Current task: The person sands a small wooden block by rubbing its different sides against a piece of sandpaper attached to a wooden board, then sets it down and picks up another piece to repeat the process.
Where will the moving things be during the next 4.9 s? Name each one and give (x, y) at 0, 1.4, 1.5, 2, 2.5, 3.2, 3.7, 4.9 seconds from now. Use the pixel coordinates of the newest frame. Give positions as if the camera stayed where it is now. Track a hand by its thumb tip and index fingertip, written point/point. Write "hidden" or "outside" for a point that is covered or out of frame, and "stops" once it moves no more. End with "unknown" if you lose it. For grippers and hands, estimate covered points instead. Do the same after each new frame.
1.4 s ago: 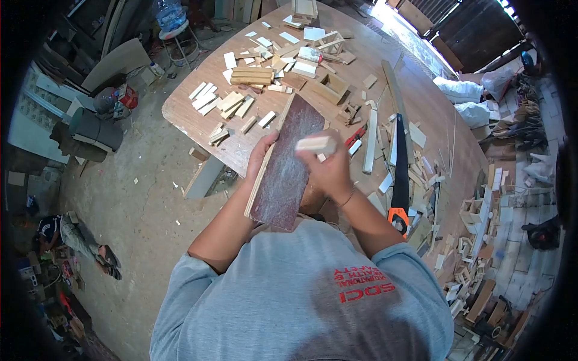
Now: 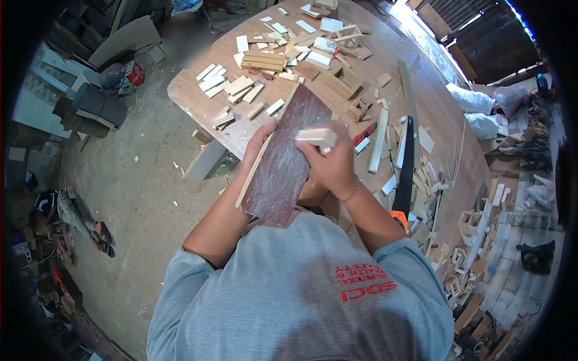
sandpaper-covered wooden board: (284, 155) (281, 160) (279, 161) (275, 160) (273, 163) (275, 156) (279, 152) (289, 165)
pale wooden block with a hole: (316, 137) (300, 142) (283, 180) (277, 179) (294, 173) (285, 195) (284, 181) (321, 134)
left hand: (269, 122)/(303, 130) (272, 130)/(302, 131) (265, 130)/(296, 128) (261, 129)/(294, 127) (255, 129)/(287, 129) (264, 126)/(297, 131) (266, 120)/(298, 122) (284, 129)/(315, 143)
right hand: (293, 155)/(301, 142) (285, 153)/(296, 141) (270, 188)/(280, 174) (263, 184)/(274, 174) (274, 192)/(281, 178) (277, 205)/(281, 186) (278, 175)/(287, 160) (307, 144)/(316, 133)

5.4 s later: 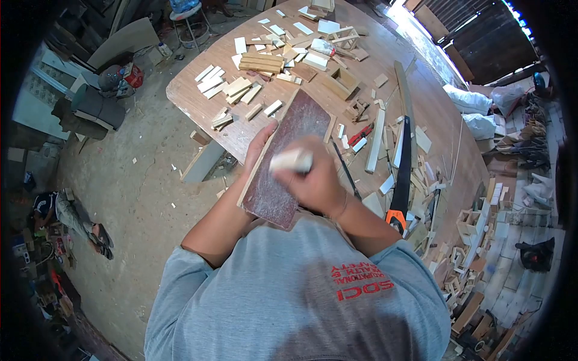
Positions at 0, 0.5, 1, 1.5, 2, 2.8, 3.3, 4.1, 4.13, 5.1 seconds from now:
sandpaper-covered wooden board: (285, 159) (266, 156) (281, 158) (278, 146) (282, 147) (272, 157) (266, 155) (221, 159) (220, 160) (210, 138)
pale wooden block with a hole: (292, 162) (292, 184) (305, 135) (299, 167) (279, 180) (295, 141) (288, 176) (312, 145) (312, 145) (297, 128)
left hand: (272, 124)/(304, 126) (248, 122)/(285, 122) (268, 125)/(303, 132) (265, 113)/(298, 115) (268, 116)/(298, 116) (260, 125)/(290, 120) (249, 124)/(285, 124) (198, 140)/(238, 138) (198, 140)/(237, 138) (189, 120)/(224, 118)
right hand: (278, 171)/(286, 158) (283, 190)/(288, 177) (288, 155)/(298, 141) (284, 178)/(293, 162) (267, 191)/(275, 178) (280, 151)/(293, 137) (277, 187)/(281, 173) (310, 149)/(298, 144) (311, 149)/(298, 145) (302, 137)/(294, 138)

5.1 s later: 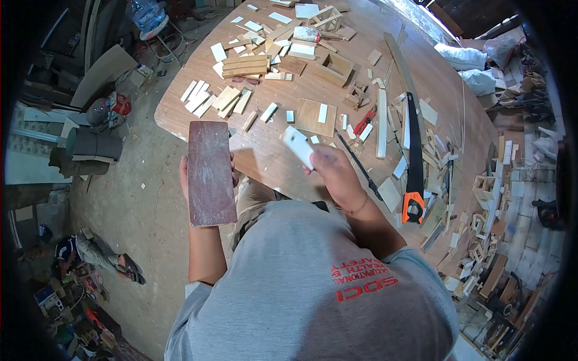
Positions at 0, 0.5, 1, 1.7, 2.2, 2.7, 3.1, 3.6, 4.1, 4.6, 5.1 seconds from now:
sandpaper-covered wooden board: (211, 172) (175, 133) (164, 112) (167, 105) (159, 112) (164, 107) (170, 104) (165, 104) (166, 104) (155, 126) (157, 124)
pale wooden block with a hole: (300, 147) (301, 132) (303, 123) (279, 119) (264, 114) (267, 90) (279, 90) (339, 67) (338, 60) stops
small white-faced wooden block: (269, 112) (269, 112) (269, 112) (269, 112) (265, 107) (258, 99) (267, 99) (331, 69) stops
narrow pale wooden block: (250, 121) (250, 121) (250, 121) (250, 121) (250, 121) (250, 121) (250, 121) (250, 121) (250, 121) (253, 125) (260, 132)
left hand: (184, 159)/(220, 147) (152, 121)/(185, 109) (145, 98)/(174, 91) (149, 91)/(179, 87) (141, 100)/(169, 92) (146, 94)/(174, 88) (152, 89)/(182, 86) (148, 90)/(177, 85) (149, 91)/(177, 85) (137, 116)/(161, 107) (138, 112)/(164, 103)
right hand: (307, 157)/(299, 157) (305, 141)/(301, 144) (304, 132)/(308, 127) (277, 125)/(281, 118) (270, 113)/(266, 107) (262, 95)/(252, 91) (269, 96)/(263, 87) (337, 65)/(337, 65) (290, 95)/(288, 93) (250, 127)/(253, 121) (264, 136)/(258, 119)

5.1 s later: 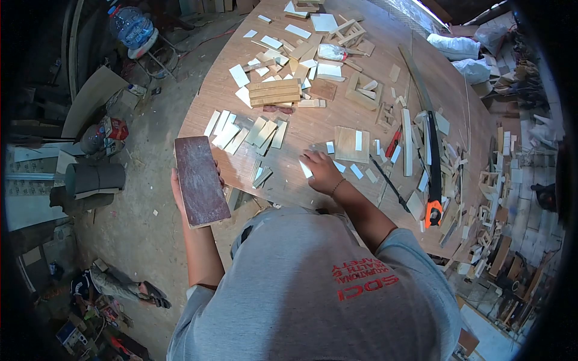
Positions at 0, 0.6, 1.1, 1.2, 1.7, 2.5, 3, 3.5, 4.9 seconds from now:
sandpaper-covered wooden board: (201, 181) (219, 178) (270, 168) (275, 170) (306, 179) (389, 225) (401, 217) (402, 229) (323, 194)
narrow pale wooden block: (305, 168) (283, 162) (286, 169) (286, 175) (308, 225) (406, 207) (413, 256) (413, 217) (369, 214)
left hand: (173, 170)/(204, 155) (189, 164)/(224, 152) (249, 143)/(284, 141) (256, 144)/(292, 143) (287, 154)/(324, 154) (382, 206)/(406, 202) (393, 205)/(412, 196) (394, 213)/(417, 207) (323, 197)/(306, 190)
right hand: (312, 174)/(304, 156) (285, 180)/(285, 148) (283, 191)/(285, 159) (285, 200)/(284, 167) (308, 241)/(308, 217) (394, 221)/(409, 200) (404, 266)/(416, 248) (400, 229)/(415, 211) (368, 223)/(370, 202)

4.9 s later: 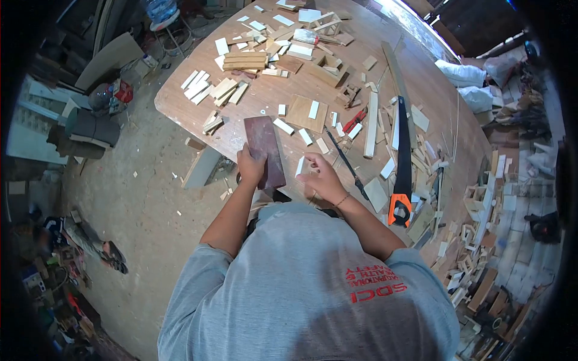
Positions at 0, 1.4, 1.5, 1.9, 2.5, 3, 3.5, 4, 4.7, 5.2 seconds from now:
sandpaper-covered wooden board: (266, 152) (275, 144) stops
narrow pale wooden block: (301, 166) (273, 149) (280, 131) (277, 141) (278, 149) (279, 143) (273, 136) (280, 129) (278, 136) (270, 144)
left hand: (264, 153)/(250, 145) (280, 173)/(254, 143) (280, 169)/(254, 142) (279, 172)/(254, 143) (273, 177)/(254, 141) unknown
right hand: (299, 177)/(305, 157) (273, 162)/(272, 148) (273, 147)/(275, 133) (273, 153)/(275, 141) (276, 158)/(277, 148) (278, 147)/(282, 135) (266, 145)/(270, 136) (274, 140)/(277, 130) (274, 148)/(276, 137) (270, 156)/(270, 144)

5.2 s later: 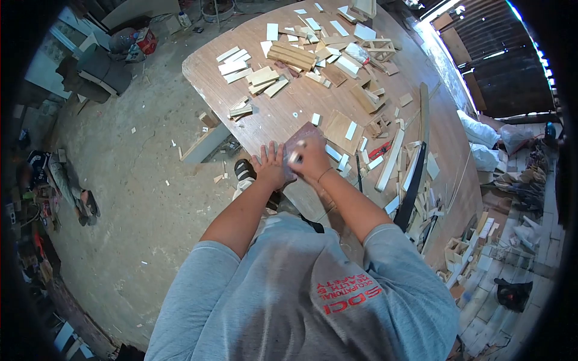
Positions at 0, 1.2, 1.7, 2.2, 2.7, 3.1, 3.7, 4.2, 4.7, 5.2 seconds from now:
narrow pale wooden block: (296, 152) (303, 146) (297, 156) (300, 155) (307, 146) (298, 159) (300, 148) (301, 145) stops
right hand: (293, 163)/(296, 151) (295, 160)/(303, 142) (295, 170)/(295, 157) (297, 168)/(298, 156) (298, 157)/(303, 145) (296, 171)/(297, 159) (297, 159)/(299, 146) (298, 153)/(304, 140) (294, 151)/(303, 140) (298, 158)/(302, 146)

